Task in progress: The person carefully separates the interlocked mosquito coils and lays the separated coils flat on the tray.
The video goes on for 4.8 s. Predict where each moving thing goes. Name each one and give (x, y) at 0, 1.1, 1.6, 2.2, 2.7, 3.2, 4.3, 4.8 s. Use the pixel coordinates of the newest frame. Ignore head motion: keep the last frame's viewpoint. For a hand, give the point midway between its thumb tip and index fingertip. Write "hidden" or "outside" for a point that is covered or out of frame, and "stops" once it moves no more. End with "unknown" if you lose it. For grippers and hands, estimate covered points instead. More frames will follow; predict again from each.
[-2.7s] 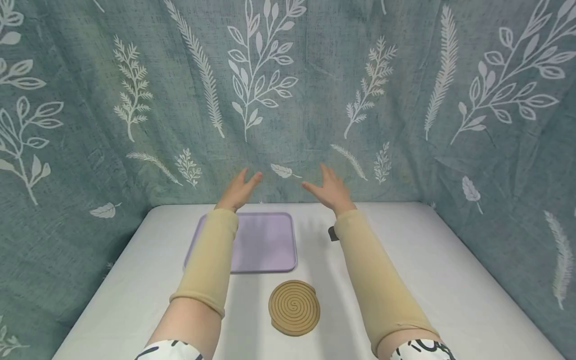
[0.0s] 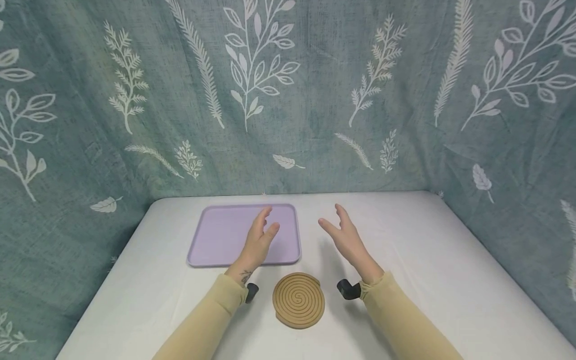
tan spiral mosquito coil: (299, 300) (299, 300) (299, 300) (301, 299) (300, 299) (301, 299) (296, 269) (294, 246)
tan spiral mosquito coil: (299, 300) (299, 300) (299, 300) (301, 299) (300, 299) (301, 299) (296, 269) (294, 246)
left hand: (282, 212) (303, 263) (302, 289) (299, 295) (300, 287) (300, 286) (299, 257) (298, 240)
right hand: (334, 210) (317, 263) (317, 275) (314, 279) (314, 281) (313, 278) (314, 253) (314, 233)

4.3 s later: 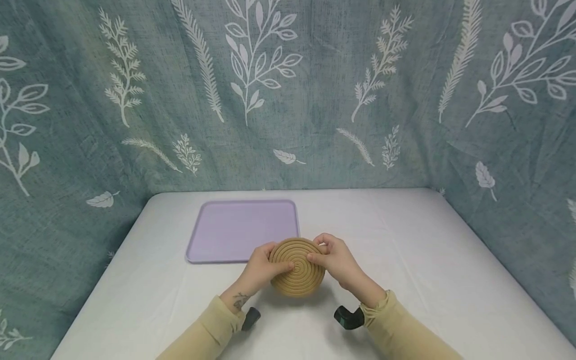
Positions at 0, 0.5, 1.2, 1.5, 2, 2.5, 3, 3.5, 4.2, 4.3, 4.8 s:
tan spiral mosquito coil: (297, 267) (295, 244) (294, 210) (293, 205) (292, 208) (290, 209) (290, 209) (290, 212) (291, 217) stops
tan spiral mosquito coil: (297, 267) (295, 244) (294, 210) (293, 205) (292, 208) (290, 209) (294, 210) (296, 213) (300, 219) stops
left hand: (299, 255) (299, 238) (298, 203) (298, 196) (296, 197) (294, 197) (295, 198) (295, 200) (299, 204) (300, 205) (296, 208)
right hand: (315, 251) (315, 231) (311, 198) (308, 201) (307, 203) (308, 200) (319, 203) (305, 209) (296, 204) (295, 206) (300, 208)

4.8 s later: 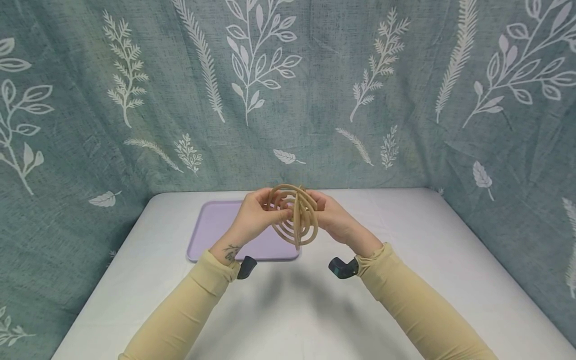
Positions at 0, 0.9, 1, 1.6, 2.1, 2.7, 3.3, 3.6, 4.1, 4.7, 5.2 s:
tan spiral mosquito coil: (292, 214) (290, 211) (290, 211) (290, 214) (288, 207) (289, 207) (288, 203) (286, 198) (279, 186) (275, 184) (272, 181)
tan spiral mosquito coil: (298, 215) (300, 211) (299, 211) (302, 214) (303, 205) (304, 205) (304, 201) (304, 196) (309, 184) (311, 183) (314, 181)
left hand: (296, 206) (289, 206) (288, 206) (288, 209) (286, 200) (288, 201) (286, 198) (284, 193) (279, 183) (275, 182) (272, 181)
right hand: (299, 206) (312, 206) (313, 205) (316, 207) (320, 198) (320, 196) (318, 193) (321, 186) (325, 178) (328, 180) (332, 180)

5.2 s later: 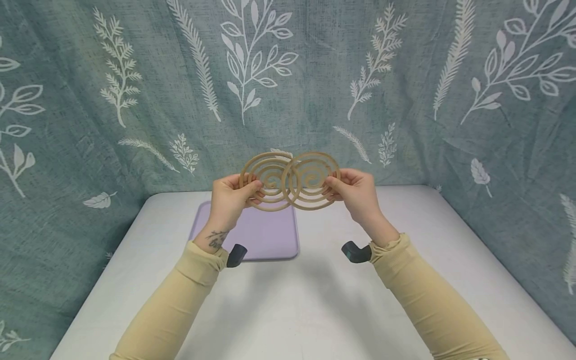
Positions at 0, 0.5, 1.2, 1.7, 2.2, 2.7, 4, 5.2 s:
tan spiral mosquito coil: (270, 181) (267, 178) (245, 169) (208, 163) (159, 157) (163, 160) (222, 225) (222, 233)
tan spiral mosquito coil: (312, 180) (318, 176) (344, 165) (388, 156) (446, 147) stops
left hand: (269, 181) (267, 179) (242, 171) (206, 167) (161, 165) (167, 167) (225, 220) (215, 228)
right hand: (331, 178) (336, 175) (364, 166) (405, 158) (460, 153) stops

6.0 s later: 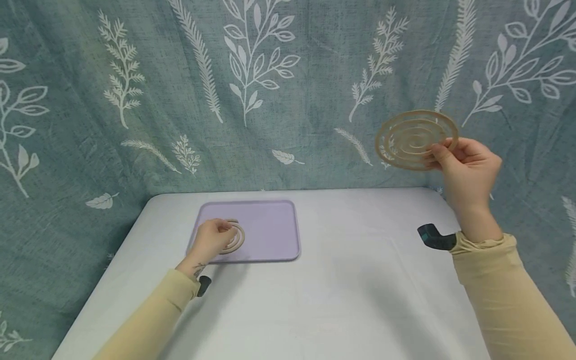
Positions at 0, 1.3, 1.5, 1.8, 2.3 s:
tan spiral mosquito coil: (417, 140) (270, 234) (271, 233) (267, 234) hidden
left hand: (243, 227) (284, 275) stops
right hand: (433, 149) (284, 232) (281, 237) (277, 241) unknown

